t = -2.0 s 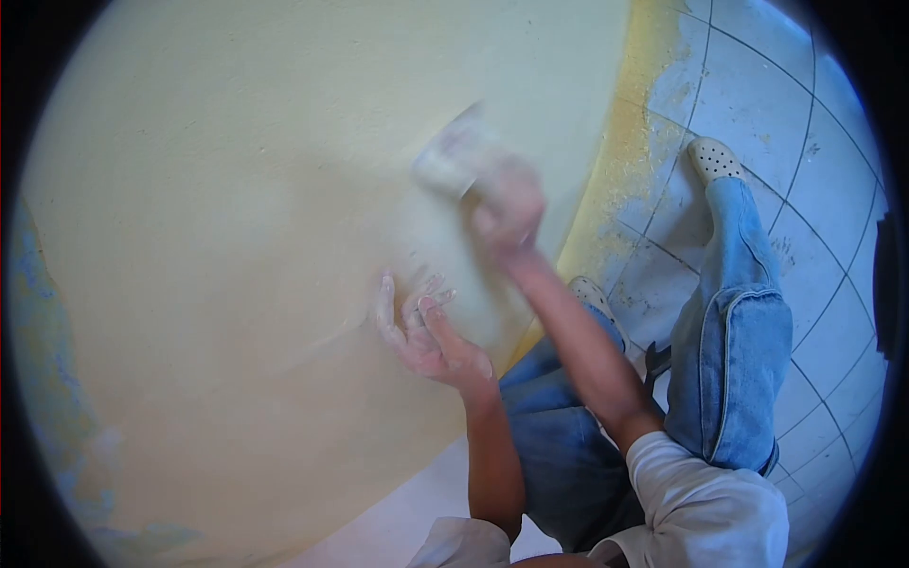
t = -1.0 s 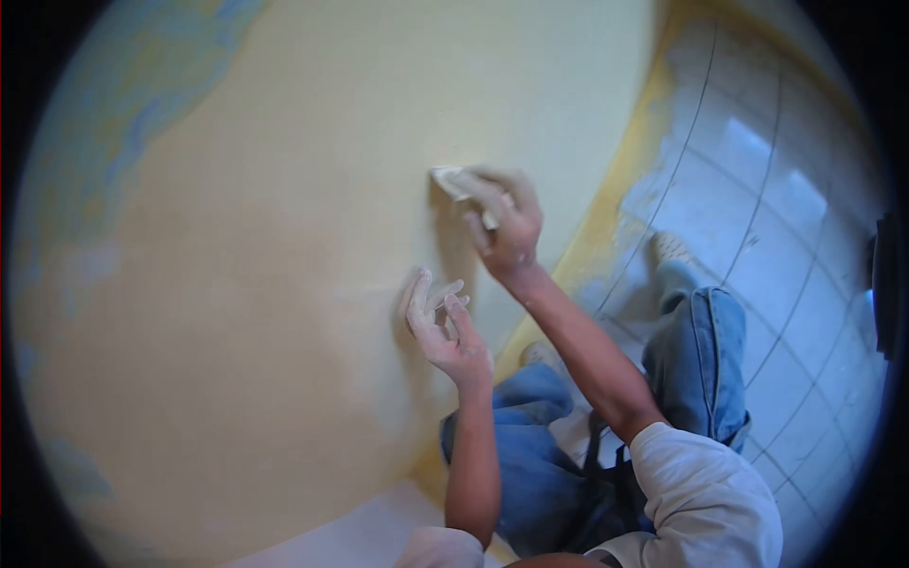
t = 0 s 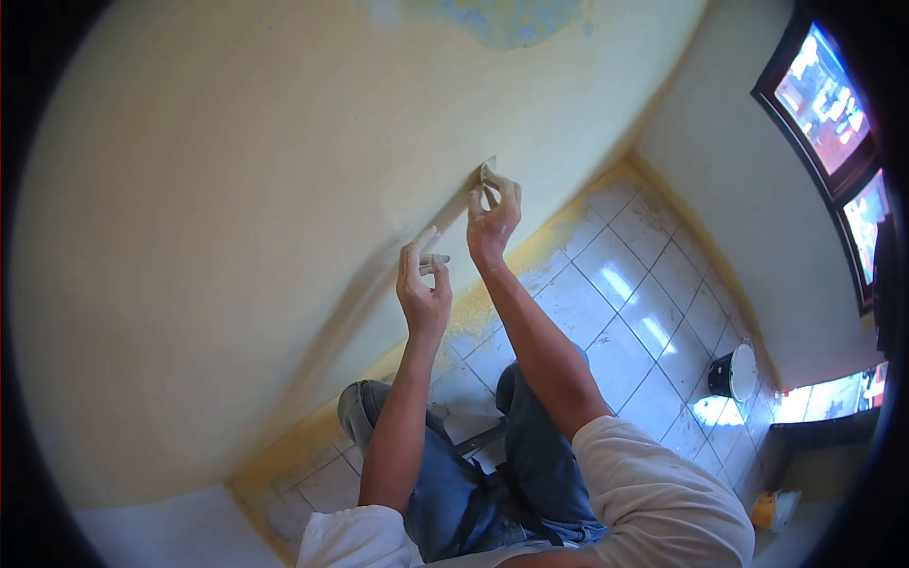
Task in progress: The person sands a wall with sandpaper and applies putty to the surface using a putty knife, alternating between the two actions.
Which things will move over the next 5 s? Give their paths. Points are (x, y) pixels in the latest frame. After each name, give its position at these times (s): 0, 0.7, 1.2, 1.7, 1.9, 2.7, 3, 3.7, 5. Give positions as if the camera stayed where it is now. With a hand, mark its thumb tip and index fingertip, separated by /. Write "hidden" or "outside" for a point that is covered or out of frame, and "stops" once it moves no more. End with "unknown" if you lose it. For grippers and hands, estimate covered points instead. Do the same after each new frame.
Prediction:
folded piece of sandpaper: (486, 175) (496, 142) (493, 146) (493, 182) (501, 173) (513, 136) (512, 141) (522, 171) (537, 120)
left hand: (435, 258)/(432, 231) (433, 253)/(429, 226) (427, 254)/(421, 226) (419, 256)/(413, 230) (414, 255)/(409, 230) (437, 259)/(437, 237) (437, 259)/(437, 235) (443, 259)/(443, 235) (444, 248)/(445, 228)
right hand: (477, 188)/(489, 164) (491, 147)/(497, 136) (485, 162)/(490, 147) (494, 186)/(498, 174) (496, 180)/(500, 169) (501, 153)/(506, 138) (503, 164)/(507, 151) (520, 181)/(523, 172) (526, 142)/(533, 111)

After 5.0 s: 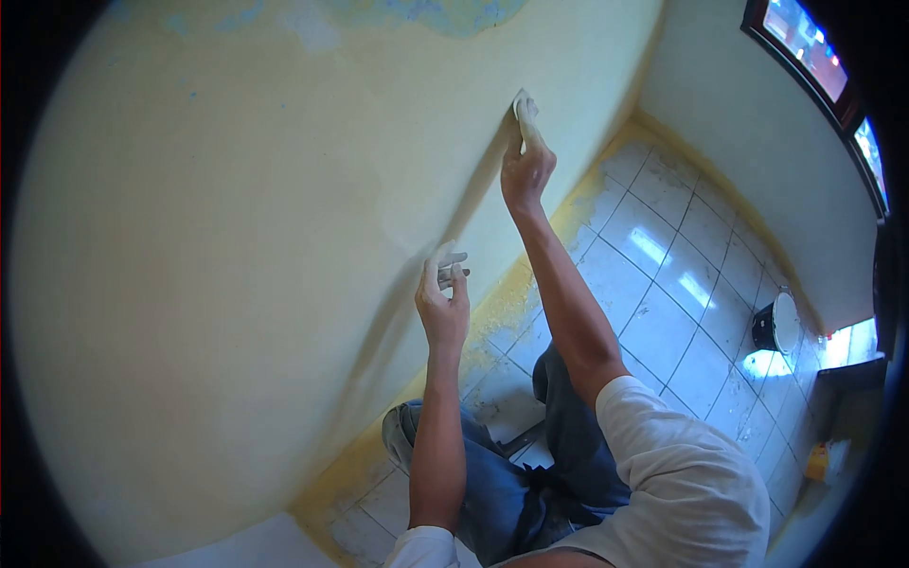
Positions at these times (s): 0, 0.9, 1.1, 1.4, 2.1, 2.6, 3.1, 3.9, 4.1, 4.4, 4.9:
folded piece of sandpaper: (524, 108) (545, 128) (542, 109) (540, 88) (558, 69) (548, 30) (541, 29) (498, 50) (498, 56) (465, 58) (474, 142)
left hand: (454, 266)/(451, 244) (482, 269)/(482, 247) (482, 271)/(481, 249) (488, 267)/(486, 245) (479, 261)/(475, 239) (465, 262)/(460, 240) (470, 263)/(465, 240) (475, 260)/(470, 238) (470, 261)/(467, 238) (479, 256)/(474, 237) (474, 287)/(469, 265)
right hand: (518, 134)/(517, 99) (537, 137)/(542, 111) (537, 122)/(543, 98) (539, 106)/(541, 85) (555, 79)/(559, 63) (547, 49)/(551, 46) (533, 50)/(534, 33) (506, 71)/(501, 49) (505, 82)/(499, 59) (465, 84)/(453, 58) (482, 166)/(479, 160)

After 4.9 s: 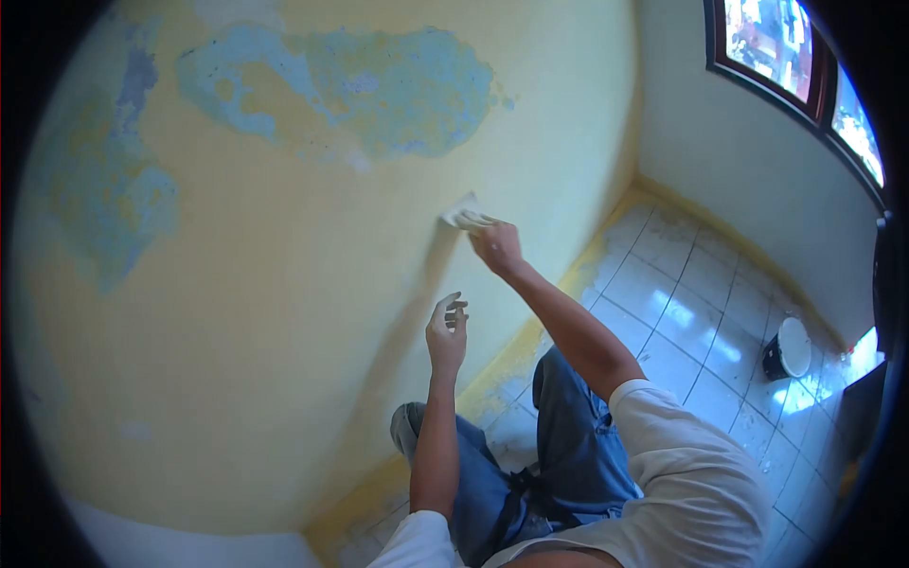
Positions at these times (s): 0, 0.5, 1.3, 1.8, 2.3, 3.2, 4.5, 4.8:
folded piece of sandpaper: (462, 213) (476, 292) (479, 309) (473, 319) (476, 322) (443, 257) (464, 236) (430, 262)
left hand: (460, 308)/(458, 295) (458, 323)/(433, 298) (470, 314)/(433, 283) (468, 322)/(443, 287) (469, 329)/(451, 311) (421, 318)/(415, 314) (370, 326)/(362, 311) (359, 325)/(348, 312)
right hand: (467, 229)/(466, 225) (483, 292)/(482, 285) (484, 302)/(480, 295) (479, 309)/(464, 277) (482, 314)/(472, 300) (441, 276)/(444, 254) (436, 244)/(468, 229) (397, 276)/(428, 249)

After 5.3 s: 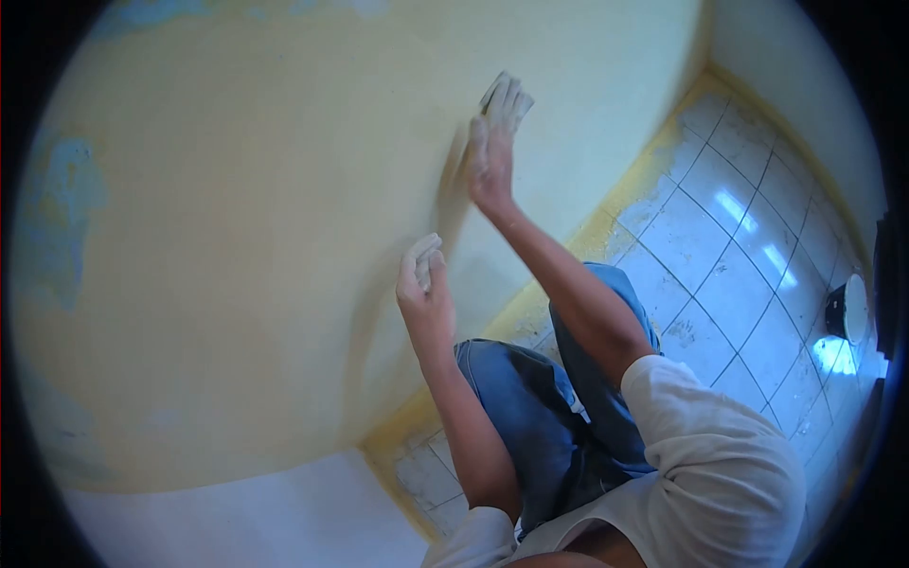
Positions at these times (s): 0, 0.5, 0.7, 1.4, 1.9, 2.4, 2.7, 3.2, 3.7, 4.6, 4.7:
folded piece of sandpaper: (506, 98) (478, 141) (500, 107) (497, 102) (487, 80) (455, 114) (454, 108) (490, 41) (444, 37) (403, 56) (446, 7)
left hand: (432, 254)/(429, 240) (452, 241)/(450, 229) (460, 248)/(460, 241) (460, 252)/(464, 238) (460, 242)/(462, 227) (469, 238)/(470, 229) (469, 235)/(471, 224) (488, 222)/(491, 213) stops
right hand: (471, 121)/(507, 81) (453, 173)/(473, 125) (463, 138)/(493, 94) (461, 139)/(488, 95) (457, 110)/(483, 65) (423, 156)/(444, 96) (428, 144)/(448, 90) (457, 57)/(495, 26) (417, 63)/(455, 17) (392, 96)/(410, 33) (415, 31)/outside

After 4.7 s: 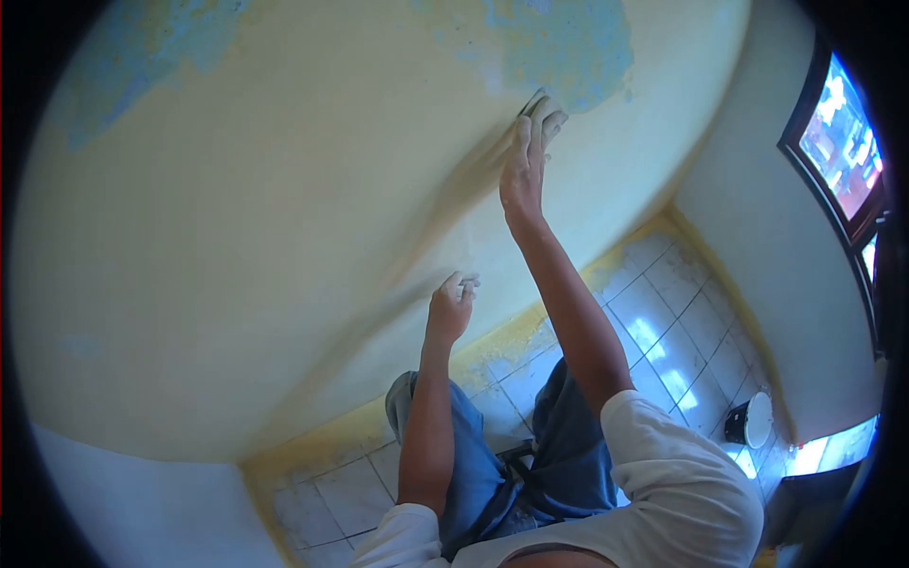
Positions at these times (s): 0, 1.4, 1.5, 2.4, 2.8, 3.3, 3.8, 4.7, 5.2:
folded piece of sandpaper: (541, 112) (530, 248) (535, 250) (547, 240) (549, 246) (552, 248) (550, 233) (540, 239) (545, 246)
left hand: (467, 283)/(472, 276) (457, 298)/(459, 287) (463, 293)/(464, 282) (448, 287)/(444, 273) (473, 313)/(466, 305) (471, 313)/(465, 302) (473, 285)/(472, 275) (491, 283)/(485, 274) (511, 296)/(505, 286)
right hand: (517, 119)/(546, 96) (507, 251)/(530, 241) (520, 248)/(539, 248) (538, 234)/(550, 241) (527, 246)/(532, 254) (545, 246)/(552, 252) (525, 232)/(552, 226) (524, 231)/(544, 234) (545, 236)/(551, 245)

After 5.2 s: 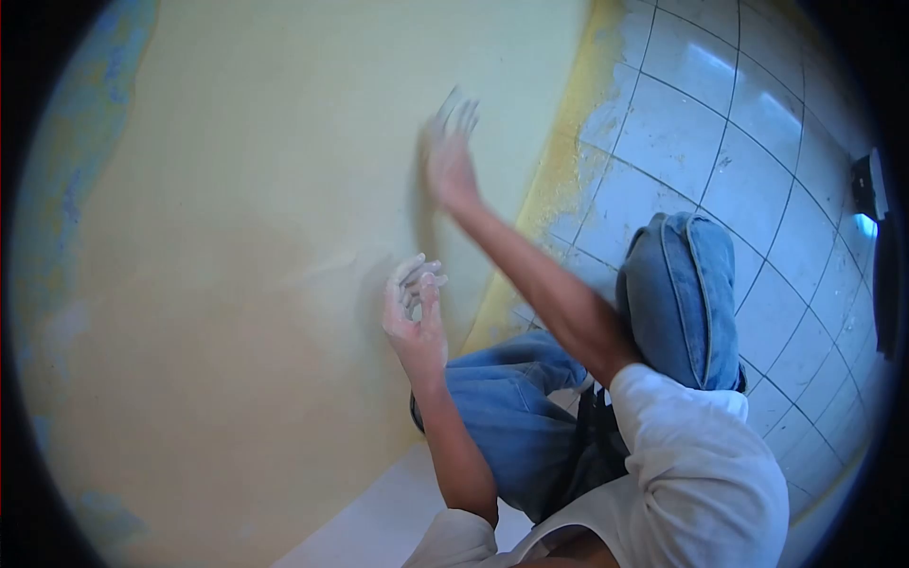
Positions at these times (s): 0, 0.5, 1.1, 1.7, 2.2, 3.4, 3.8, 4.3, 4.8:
folded piece of sandpaper: (454, 114) (482, 74) (478, 83) (437, 97) (473, 58) (495, 93) (451, 76) (442, 48) (422, 77)
left hand: (426, 273)/(417, 256) (437, 265)/(423, 246) (443, 264)/(432, 243) (432, 260)/(423, 238) (430, 259)/(417, 237) (433, 256)/(417, 232) (384, 292)/(360, 265) (377, 295)/(352, 271) (376, 292)/(351, 264)
right hand: (434, 113)/(469, 97) (457, 83)/(472, 87) (452, 93)/(475, 65) (413, 118)/(437, 74) (443, 68)/(475, 43) (471, 97)/(489, 85) (415, 85)/(457, 53) (404, 72)/(452, 43) (366, 93)/(446, 56)

